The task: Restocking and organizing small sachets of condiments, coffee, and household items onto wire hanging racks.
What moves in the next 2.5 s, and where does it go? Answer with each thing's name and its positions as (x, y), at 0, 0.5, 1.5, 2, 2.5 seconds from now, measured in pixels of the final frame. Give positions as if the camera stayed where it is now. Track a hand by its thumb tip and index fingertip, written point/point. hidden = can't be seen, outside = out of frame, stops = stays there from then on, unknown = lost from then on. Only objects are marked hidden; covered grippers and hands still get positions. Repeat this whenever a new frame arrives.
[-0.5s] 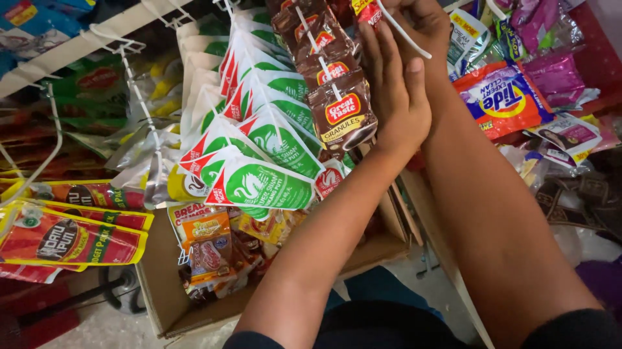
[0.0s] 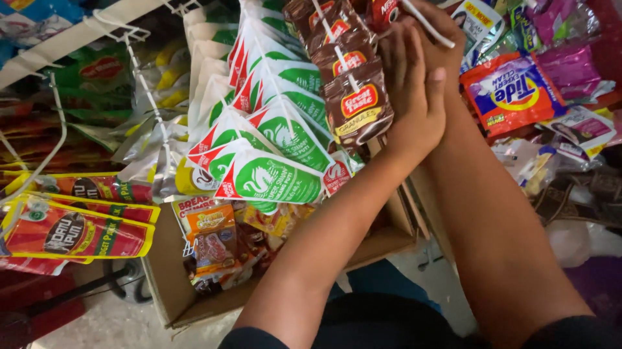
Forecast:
left hand: (436, 72)/(405, 36) (378, 206)/(373, 173) (251, 256)/(250, 250) (262, 249)/(266, 238) (254, 240)/(257, 233)
right hand: (407, 23)/(407, 13) (383, 159)/(380, 153) (284, 266)/(286, 256) (286, 258)/(281, 247) (285, 256)/(282, 246)

